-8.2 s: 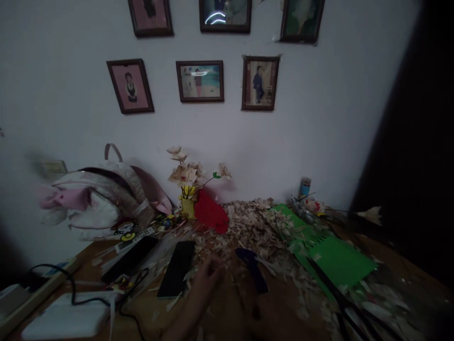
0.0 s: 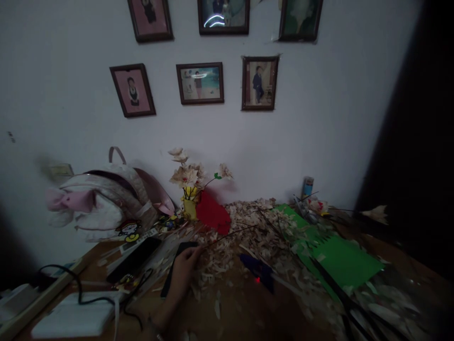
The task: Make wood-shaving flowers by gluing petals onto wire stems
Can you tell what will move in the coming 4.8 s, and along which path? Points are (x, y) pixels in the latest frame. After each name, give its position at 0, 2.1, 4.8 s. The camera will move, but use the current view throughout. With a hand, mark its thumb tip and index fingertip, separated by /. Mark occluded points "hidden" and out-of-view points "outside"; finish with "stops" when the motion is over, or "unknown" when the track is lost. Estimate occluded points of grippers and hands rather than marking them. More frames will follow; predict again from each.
blue hot glue gun: (257, 271) (250, 259) (232, 261)
thin dark wire stem: (229, 236) (295, 310) (234, 226)
left hand: (204, 246)/(205, 253) (242, 290)/(244, 298) (199, 247)/(201, 251)
right hand: (259, 278)/(257, 269) (245, 283)/(241, 281) (245, 273)/(236, 256)

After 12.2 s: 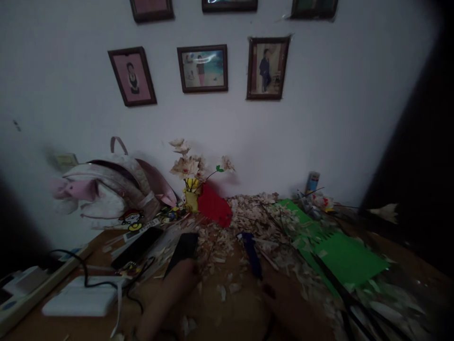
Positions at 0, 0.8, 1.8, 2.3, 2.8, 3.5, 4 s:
blue hot glue gun: (250, 252) hidden (257, 234) (252, 235) (261, 232) (246, 246) hidden
thin dark wire stem: hidden (221, 221) (209, 227) (231, 222) (211, 224) (215, 219) (216, 219)

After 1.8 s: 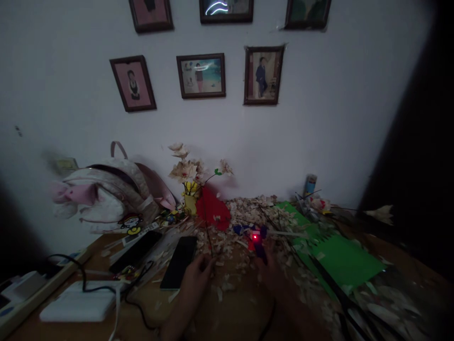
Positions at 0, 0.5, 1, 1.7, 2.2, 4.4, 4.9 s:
blue hot glue gun: (255, 237) (250, 238) (259, 235) (245, 249) hidden (242, 249) (241, 251)
thin dark wire stem: (208, 230) (230, 225) (210, 227) (214, 223) (214, 223) hidden (275, 266)
left hand: (217, 258)/(212, 268) (220, 268)/(219, 277) (214, 257)/(209, 268) (219, 259)/(215, 270) (220, 260)/(217, 271) (220, 266)/(228, 256) (220, 272)/(236, 260)
right hand: (256, 255)/(253, 249) (250, 257)/(249, 252) (258, 253)/(252, 257) (247, 268)/(252, 251) unknown

